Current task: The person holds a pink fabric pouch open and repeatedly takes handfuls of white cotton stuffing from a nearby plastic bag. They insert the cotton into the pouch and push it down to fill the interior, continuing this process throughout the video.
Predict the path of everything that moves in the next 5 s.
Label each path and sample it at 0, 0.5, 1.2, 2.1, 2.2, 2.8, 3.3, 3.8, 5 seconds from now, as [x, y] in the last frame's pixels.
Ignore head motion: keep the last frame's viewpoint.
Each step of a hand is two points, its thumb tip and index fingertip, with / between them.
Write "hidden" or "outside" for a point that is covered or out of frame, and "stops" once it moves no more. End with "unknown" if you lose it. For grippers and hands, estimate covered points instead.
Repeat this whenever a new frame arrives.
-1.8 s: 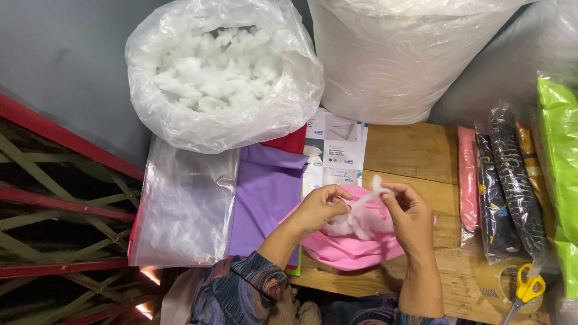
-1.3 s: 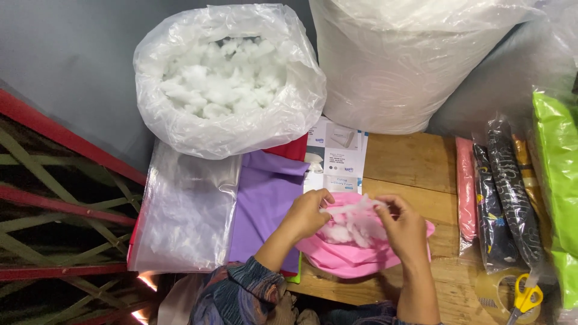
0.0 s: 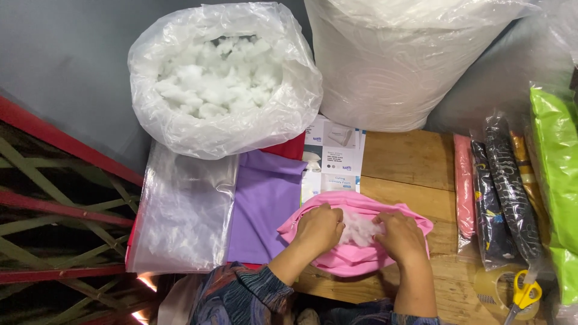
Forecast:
pink fabric pouch: [355, 237] [358, 241] [358, 241] [358, 241] [358, 241] [358, 241] [358, 241] [356, 232] [357, 250]
handful of white cotton stuffing: [359, 228] [364, 221] [370, 217] [372, 219] [356, 230] [351, 223] [361, 224] [352, 227] hidden
left hand: [340, 226]/[339, 224] [351, 224]/[349, 217] [360, 218]/[356, 221] [361, 227]/[363, 223] [354, 222]/[356, 219] [342, 204]/[334, 201] [359, 213]/[352, 208] [351, 263]/[350, 248] [198, 101]/[194, 93]
right hand: [376, 238]/[376, 225] [383, 217]/[378, 211] [367, 226]/[365, 205] [407, 197]/[408, 195] [425, 195]/[427, 194] [385, 238]/[380, 217] [372, 217]/[369, 208] [371, 238]/[368, 237] [201, 95]/[196, 79]

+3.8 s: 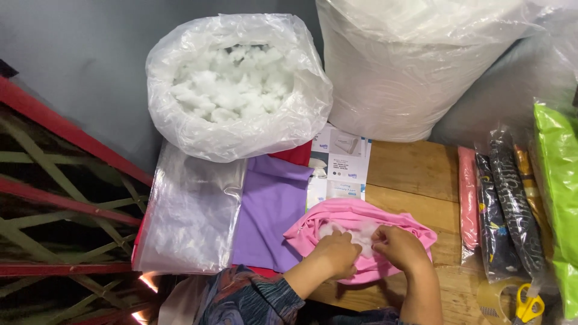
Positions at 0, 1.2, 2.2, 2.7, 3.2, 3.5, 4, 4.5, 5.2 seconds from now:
pink fabric pouch: [361, 240] [363, 253] stops
handful of white cotton stuffing: hidden [216, 94] [300, 155] [350, 203] [349, 207] [359, 205] [360, 215] [349, 209] [349, 209]
left hand: [355, 271]/[354, 257] [211, 106]/[207, 99] [294, 156]/[285, 163] [353, 210]/[346, 204] [355, 210]/[355, 203] [349, 205]/[353, 204] [360, 223]/[360, 203] [343, 195]/[335, 199] [352, 209]/[346, 207]
right hand: [374, 247]/[371, 246] [214, 101]/[211, 85] [302, 185]/[297, 189] [378, 223]/[368, 223] [355, 224]/[366, 199] [387, 211]/[387, 203] [379, 214]/[375, 210] [369, 226]/[373, 203] [405, 213]/[409, 211]

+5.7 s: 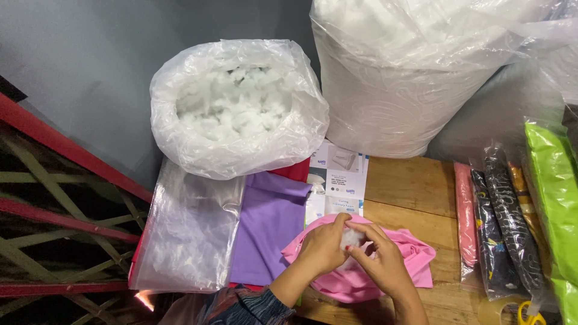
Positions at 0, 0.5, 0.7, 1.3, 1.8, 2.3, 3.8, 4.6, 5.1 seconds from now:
handful of white cotton stuffing: [350, 240] [366, 237] [351, 239] [354, 243] [358, 247] [352, 254] [356, 233] [359, 239] [364, 245]
left hand: [345, 250]/[350, 220] [346, 242]/[354, 236] [332, 227]/[337, 220] [350, 228]/[335, 237] [361, 237]/[362, 230] [357, 240]/[346, 249] [359, 239]/[361, 221] [365, 242]/[365, 226] [359, 235]/[356, 235]
right hand: [348, 248]/[346, 224] [406, 225]/[404, 226] [413, 225]/[411, 221] [379, 230]/[382, 235] [375, 239]/[376, 233] [372, 260]/[373, 251] [360, 244]/[365, 217] [377, 232]/[380, 233] [386, 234]/[388, 229]

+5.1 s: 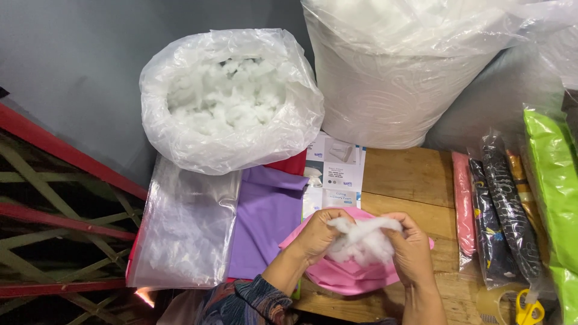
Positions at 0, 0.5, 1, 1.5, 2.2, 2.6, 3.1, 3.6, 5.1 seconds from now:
pink fabric pouch: [357, 264] [357, 264] [357, 264] [357, 264] [357, 264] [357, 264] [357, 264] [357, 252] [356, 252]
handful of white cotton stuffing: [361, 237] [338, 217] [364, 247] [363, 246] [338, 237] [350, 240] [358, 243] [360, 250] [354, 241]
left hand: [356, 227]/[353, 227] [329, 210]/[328, 207] [345, 249]/[356, 239] [350, 248]/[348, 221] [326, 224]/[332, 199] [348, 238]/[347, 222] [340, 227]/[340, 216] [352, 246]/[362, 234] [350, 264]/[347, 237]
right hand: [383, 225]/[385, 220] [451, 219]/[454, 202] [373, 259]/[373, 226] [363, 261]/[363, 219] [353, 253]/[352, 239] [355, 238]/[351, 220] [393, 225]/[393, 219] [361, 259]/[364, 235] [367, 263]/[358, 236]

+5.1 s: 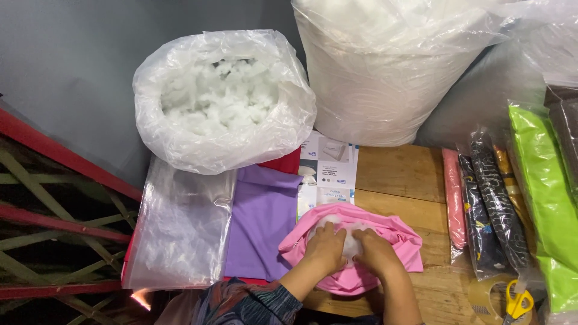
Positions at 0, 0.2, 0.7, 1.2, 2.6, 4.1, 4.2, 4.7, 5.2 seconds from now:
handful of white cotton stuffing: [349, 238] [356, 241] [354, 243] [353, 245] [339, 245] hidden hidden hidden [339, 251]
handful of white cotton stuffing: hidden hidden hidden hidden hidden hidden hidden [212, 110] [218, 93]
left hand: [345, 260]/[342, 234] [352, 258]/[342, 233] [324, 253]/[329, 251] [337, 269]/[327, 248] [320, 263]/[327, 257] [191, 128]/[184, 111] [196, 125]/[194, 106] [213, 117]/[211, 120] [212, 90]/[214, 91]
right hand: [362, 259]/[353, 233] [364, 248]/[365, 228] [375, 259]/[373, 252] [382, 247]/[376, 243] [348, 240]/[342, 241] [221, 124]/[218, 106] [217, 118]/[213, 97] [220, 117]/[218, 113] [210, 105]/[212, 81]

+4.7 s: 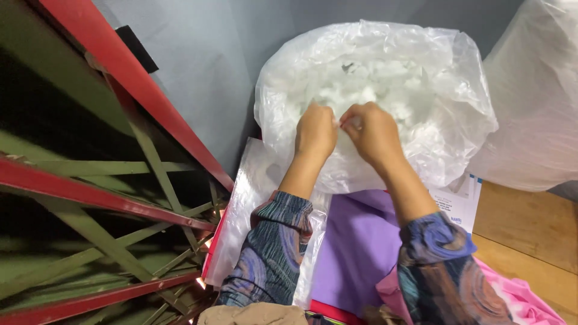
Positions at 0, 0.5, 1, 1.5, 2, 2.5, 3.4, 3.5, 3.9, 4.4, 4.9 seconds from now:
handful of white cotton stuffing: [336, 116] [395, 118] [547, 263] [493, 297] [485, 292] [488, 300] [496, 301] [495, 298] [499, 297] [493, 299] [471, 301]
left hand: [333, 124]/[329, 126] [386, 112]/[384, 110] [512, 263]/[500, 249] [514, 297]/[514, 304] [487, 293]/[487, 273] [474, 283]/[471, 273] [484, 295]/[492, 275] [489, 296]/[495, 275] [508, 296]/[510, 292] [503, 298]/[498, 280] [482, 295]/[488, 273]
right hand: [345, 126]/[344, 122] [385, 134]/[395, 101] [518, 284]/[539, 278] [486, 313]/[473, 302] [518, 307]/[513, 294] [550, 311]/[554, 315] [524, 311]/[531, 309] [515, 305]/[523, 304] [510, 302]/[520, 301] [515, 321]/[523, 324] outside/[487, 313]

